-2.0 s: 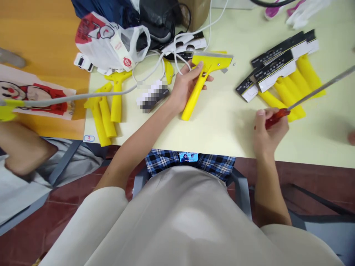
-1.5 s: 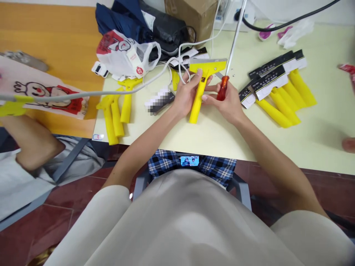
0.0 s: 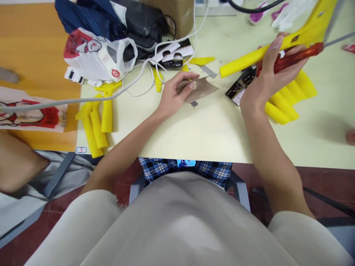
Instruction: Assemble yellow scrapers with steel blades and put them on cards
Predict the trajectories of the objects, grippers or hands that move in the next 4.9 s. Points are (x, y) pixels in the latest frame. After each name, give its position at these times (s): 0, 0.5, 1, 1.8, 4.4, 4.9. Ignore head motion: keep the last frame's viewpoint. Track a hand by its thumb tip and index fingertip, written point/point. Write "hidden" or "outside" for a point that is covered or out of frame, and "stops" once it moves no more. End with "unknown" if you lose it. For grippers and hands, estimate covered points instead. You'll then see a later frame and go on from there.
red-handled screwdriver: (274, 54) (286, 52) (282, 52) (283, 36) hidden hidden
yellow scraper with steel blade: (243, 56) (250, 51) (233, 59) (235, 51) (185, 88) hidden
black and white packaging card: (199, 89) (201, 78) (197, 84) (206, 92) (187, 61) hidden
left hand: (197, 83)/(199, 79) (193, 76)/(194, 83) (185, 69)/(199, 81) (204, 104)/(203, 97) (181, 59)/(191, 79) (192, 78)/(203, 83)

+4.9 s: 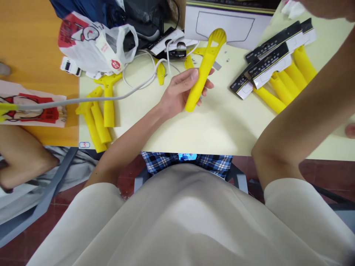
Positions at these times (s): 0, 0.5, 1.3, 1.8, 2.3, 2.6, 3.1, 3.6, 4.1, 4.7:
red-handled screwdriver: hidden hidden (264, 87) (252, 103) (264, 105) (232, 123) (231, 116) (239, 116) (247, 65) (242, 57)
black and white packaging card: hidden hidden (250, 98) (257, 90) stops
yellow scraper handle: (109, 98) (109, 98) (109, 98) (109, 98) (109, 98) (109, 98) (108, 105) (164, 117) (210, 91) (218, 87)
left hand: (201, 71)/(211, 77) (217, 107)/(222, 102) (177, 92)/(174, 60) (171, 114)/(172, 95) (169, 111)/(175, 106) (141, 115)/(141, 106) (112, 121)/(106, 112) (156, 145)/(150, 140) (203, 126)/(204, 108) (202, 66)/(197, 61)

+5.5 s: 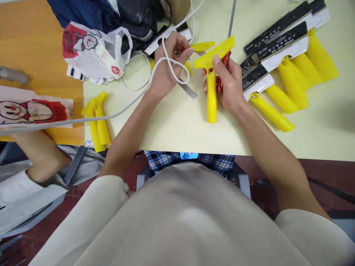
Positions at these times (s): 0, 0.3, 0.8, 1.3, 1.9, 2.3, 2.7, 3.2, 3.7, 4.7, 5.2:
red-handled screwdriver: (227, 53) (217, 62) (214, 68) (224, 52) (225, 67) (237, 62) (262, 31) (252, 43) (240, 49) (225, 60) (223, 60)
yellow scraper handle: (211, 83) (209, 87) (211, 91) (215, 88) (217, 89) (223, 81) (232, 69) (225, 77) (219, 84) (208, 94) (209, 94)
flat yellow clamp plate: (202, 47) (202, 47) (202, 47) (202, 47) (202, 47) (202, 47) (202, 47) (207, 30) (213, 13) (194, 70) (195, 76)
left hand: (195, 52)/(189, 54) (190, 65)/(190, 63) (189, 68)/(193, 71) (193, 72)/(196, 72) (194, 82)/(190, 82) (196, 79)/(195, 81) (215, 61)/(211, 68) (209, 52)/(199, 47) (208, 25)/(203, 32) (186, 72)/(195, 55) (195, 79)/(189, 81)
right hand: (217, 48)/(213, 64) (226, 36)/(213, 74) (214, 48)/(201, 75) (212, 62)/(220, 71) (262, 34)/(224, 75) (228, 53)/(228, 64) (240, 37)/(236, 42) (222, 49)/(229, 51) (209, 62)/(222, 60) (197, 73)/(217, 72) (199, 70)/(217, 71)

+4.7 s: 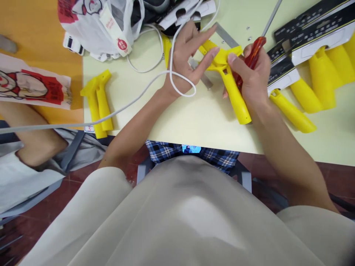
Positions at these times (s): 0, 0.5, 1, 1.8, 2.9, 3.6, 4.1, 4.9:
red-handled screwdriver: (261, 41) (259, 40) (255, 43) (247, 48) (244, 48) (241, 51) (239, 56) (240, 64)
yellow scraper handle: (230, 83) (231, 83) (227, 82) (225, 82) (223, 84) (225, 86) (226, 82) (230, 84)
flat yellow clamp plate: (219, 52) (218, 60) (220, 56) (219, 56) (217, 56) (221, 59) (223, 52) (229, 51)
left hand: (212, 52)/(224, 32) (221, 62)/(209, 66) (224, 63)/(207, 62) (225, 65)/(218, 56) (220, 69)/(208, 59) (221, 65)/(220, 56) (218, 52)/(209, 63) (214, 63)/(219, 54)
right hand: (226, 54)/(244, 57) (228, 50)/(244, 56) (224, 55)/(241, 60) (221, 58)/(225, 59) (218, 69)/(232, 65) (222, 55)/(224, 60) (226, 49)/(222, 61) (228, 52)/(222, 63)

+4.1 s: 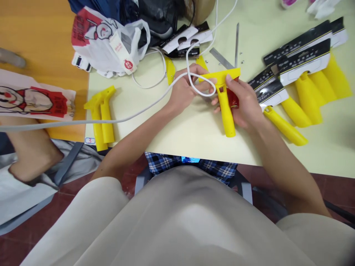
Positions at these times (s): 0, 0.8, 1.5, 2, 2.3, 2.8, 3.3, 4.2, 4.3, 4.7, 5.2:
red-handled screwdriver: (235, 80) (235, 87) (253, 76) (259, 73) (262, 71) (267, 67) (265, 67) (262, 72) (263, 70) (246, 83) (237, 85)
yellow scraper handle: (224, 100) (228, 103) (238, 94) (243, 92) (248, 92) (252, 88) (251, 89) (250, 90) (250, 89) (236, 98) (229, 103)
flat yellow clamp plate: (220, 75) (226, 75) (240, 62) (248, 58) (250, 58) (255, 54) (254, 55) (252, 57) (252, 56) (233, 68) (224, 77)
left hand: (216, 76)/(207, 82) (213, 85)/(216, 76) (201, 66)/(209, 62) (213, 80)/(209, 82) (214, 65)/(216, 66) (214, 64)/(219, 64) (217, 70)/(218, 70) (214, 79)/(218, 76) (214, 78)/(217, 74) (198, 73)/(193, 74) (202, 80)/(204, 84)
right hand: (223, 75)/(219, 81) (225, 78)/(220, 84) (240, 68)/(237, 77) (250, 63)/(246, 70) (252, 64)/(244, 73) (258, 57)/(252, 71) (256, 57)/(252, 70) (254, 61)/(245, 70) (253, 62)/(245, 72) (232, 75)/(231, 80) (222, 79)/(222, 85)

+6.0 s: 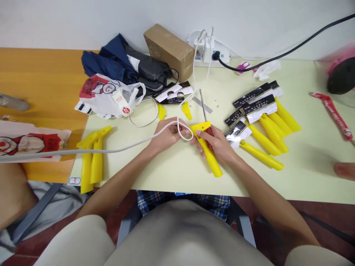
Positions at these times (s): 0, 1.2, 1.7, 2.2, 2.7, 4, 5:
red-handled screwdriver: (207, 131) (218, 129) (220, 127) (219, 127) (217, 129) (200, 139) (201, 142)
yellow scraper handle: (205, 147) (211, 138) (213, 137) (214, 137) (212, 138) (198, 156) (202, 155)
flat yellow clamp plate: (200, 127) (209, 118) (211, 116) (210, 116) (208, 118) (193, 135) (193, 133)
left hand: (193, 132)/(188, 130) (178, 110)/(174, 113) (157, 104)/(160, 104) (156, 119)/(157, 116) (157, 119)/(157, 117) (195, 135)/(194, 132) (183, 137)/(198, 134)
right hand: (194, 130)/(196, 133) (208, 122)/(208, 125) (210, 120)/(210, 122) (210, 121)/(209, 121) (207, 123)/(206, 123) (187, 141)/(189, 140) (189, 141)/(188, 139)

